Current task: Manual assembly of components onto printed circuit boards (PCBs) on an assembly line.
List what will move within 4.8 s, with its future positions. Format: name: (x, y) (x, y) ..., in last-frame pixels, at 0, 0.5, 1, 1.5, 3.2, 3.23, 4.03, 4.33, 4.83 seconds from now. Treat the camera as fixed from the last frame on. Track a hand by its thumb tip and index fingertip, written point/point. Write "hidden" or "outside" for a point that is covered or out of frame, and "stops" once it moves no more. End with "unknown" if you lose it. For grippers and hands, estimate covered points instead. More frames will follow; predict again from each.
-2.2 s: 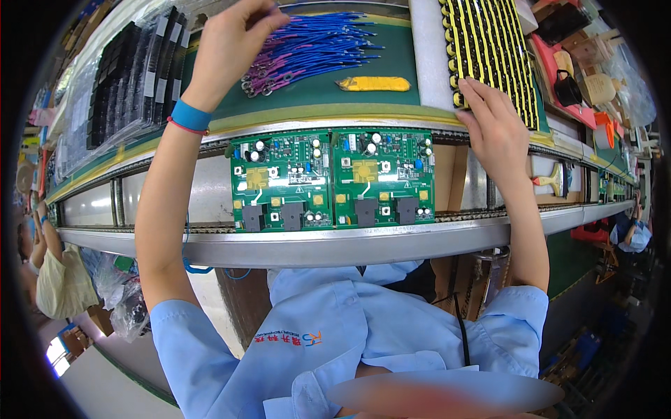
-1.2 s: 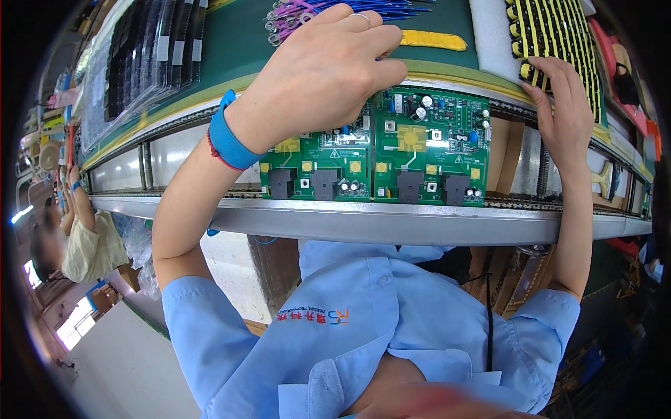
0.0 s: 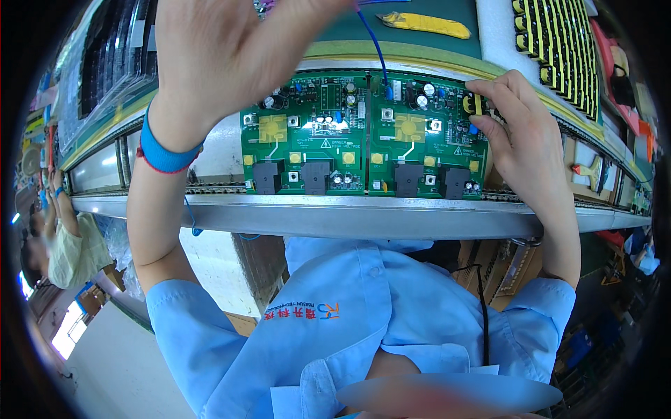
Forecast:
blue wire with pink ring terminal: hidden (235, 29) (223, 55) (241, 83) hidden hidden (228, 75) (208, 68) (208, 68)
yellow and black transformer: (475, 104) (478, 106) (473, 105) (489, 107) hidden hidden (470, 105) (470, 105) (457, 103)
left hand: outside (266, 35)/(247, 39) (254, 40)/(247, 37) (242, 77)/(237, 78) (231, 89)/(237, 80) (231, 87)/(237, 78) (215, 78)/(224, 59) (402, 121)/(440, 95) (436, 111)/(460, 93)
right hand: (480, 120)/(477, 91) (482, 123)/(478, 91) (481, 127)/(476, 91) (499, 125)/(491, 93) (360, 100)/(313, 64) (362, 98)/(311, 63) (497, 64)/(489, 22) (507, 125)/(506, 105) (467, 159)/(482, 156)

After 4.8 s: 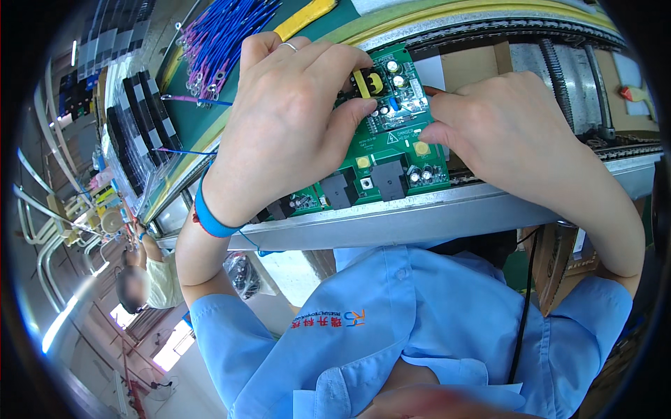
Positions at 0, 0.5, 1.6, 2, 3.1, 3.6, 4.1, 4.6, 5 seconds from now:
green double circuit board panel: (320, 152) (321, 146) (295, 160) (295, 160) (363, 158) (584, 110) hidden hidden hidden
left hand: (356, 103)/(366, 69) (348, 105)/(365, 77) outside/(233, 418) outside/(240, 416) outside/(244, 404) outside/(257, 414) (158, 282)/(216, 313) (191, 376)/(237, 372) (255, 407)/(258, 418)
right hand: (431, 136)/(459, 122) (436, 140)/(455, 122) (448, 104)/(470, 97) (321, 244)/(301, 219) (308, 198)/(311, 176) (462, 127)/(474, 101) (573, 91)/(583, 70) unknown

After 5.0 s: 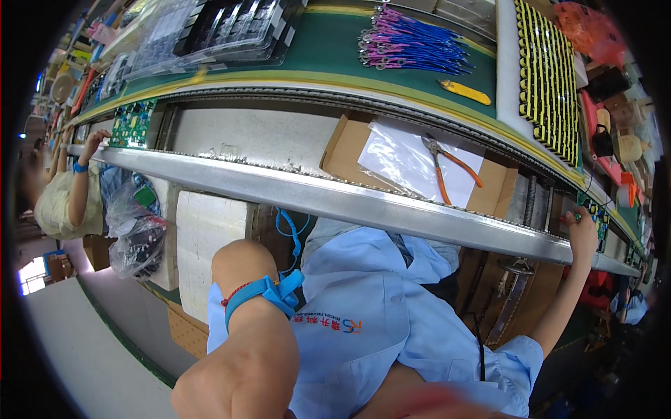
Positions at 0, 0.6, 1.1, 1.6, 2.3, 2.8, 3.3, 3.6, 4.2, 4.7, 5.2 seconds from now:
green double circuit board panel: (132, 124) (132, 124) (132, 124) (132, 124) (162, 122) (218, 130) (375, 146) stops
blue wire with pink ring terminal: hidden hidden hidden hidden hidden hidden hidden hidden hidden (402, 76) (402, 103)
yellow and black transformer: hidden hidden hidden hidden hidden (529, 113) (538, 111) (458, 136) (453, 137) stops
yellow and black transformer: hidden hidden hidden hidden hidden hidden (538, 128) (477, 142) (484, 139) (489, 137) (494, 137)
left hand: outside outside outside/(218, 396) (168, 395)/(197, 375) (119, 135)/(112, 145) (150, 140)/(152, 135) (285, 111)/(278, 92) (408, 43)/(403, 38) (424, 30)/(406, 24) (405, 78)/(407, 70) (384, 101)/(396, 93)
right hand: (572, 213)/(578, 211) (540, 162)/(547, 148) (529, 97)/(535, 82) (536, 122)/(538, 104) (542, 127)/(546, 111) (533, 122)/(535, 104) (548, 118)/(531, 100) (464, 148)/(463, 125) (458, 151)/(458, 129) (476, 145)/(477, 123) (486, 143)/(484, 126)

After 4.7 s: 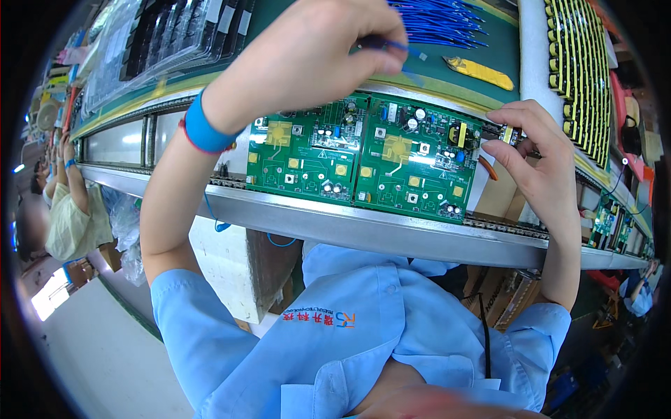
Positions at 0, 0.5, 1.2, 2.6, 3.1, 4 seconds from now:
blue wire with pink ring terminal: (388, 58) (396, 90) hidden (367, 73) stops
blue wire with pink ring terminal: (383, 43) hidden hidden (250, 100) (241, 94) (225, 83)
yellow and black transformer: (508, 135) (514, 132) (517, 126) (323, 113) stops
left hand: (391, 61)/(394, 49) (367, 91)/(382, 81) (365, 98)/(382, 93) (248, 92)/(245, 92) (260, 95)/(253, 93) (153, 16)/outside
right hand: (491, 145)/(494, 116) (504, 142)/(502, 119) (518, 134)/(502, 118) (377, 131)/(348, 100) (409, 132)/(386, 100) (267, 8)/outside

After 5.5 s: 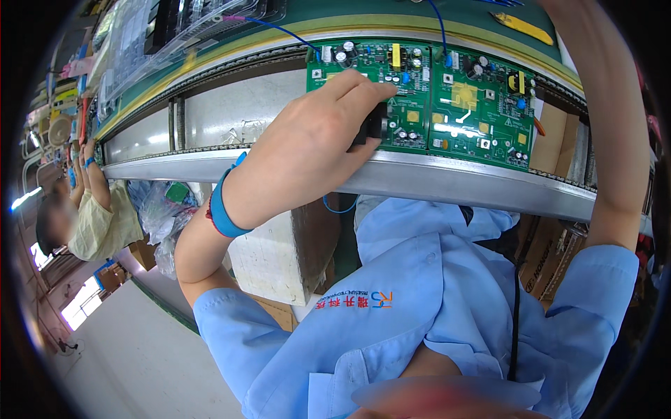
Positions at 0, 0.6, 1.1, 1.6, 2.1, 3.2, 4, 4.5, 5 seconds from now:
green double circuit board panel: (431, 100) (431, 100) (431, 100) (431, 100) (431, 100) (431, 100) (524, 126) (531, 124) (531, 124)
black rectangular relay: (371, 124) (385, 129) (387, 130) (499, 148) stops
black rectangular relay: hidden (483, 140) (473, 136) (552, 164) stops
black rectangular relay: hidden hidden hidden (331, 106) (324, 113) (455, 137) stops
black rectangular relay: hidden (519, 158) (526, 150) (533, 142) (546, 141) (506, 149) (573, 174) stops
left hand: (372, 139)/(399, 94) (377, 148)/(407, 110) (375, 151)/(407, 114) (357, 142)/(367, 81) (334, 136)/(335, 87) (301, 95)/(296, 91) (416, 98)/(398, 97) (386, 40)/(381, 49) (394, 39)/(391, 40)

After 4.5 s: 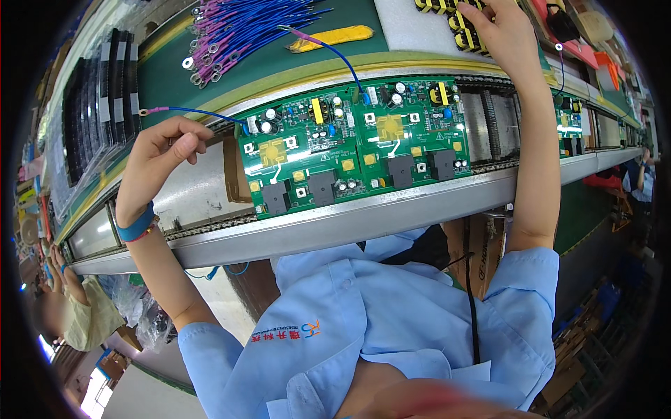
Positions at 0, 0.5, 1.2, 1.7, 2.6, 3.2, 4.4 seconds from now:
left hand: (200, 140)/(208, 142) (210, 132)/(218, 126) (201, 132)/(208, 125) (192, 126)/(203, 122) (199, 128)/(209, 122) (199, 129)/(210, 121) (209, 137)/(216, 130)

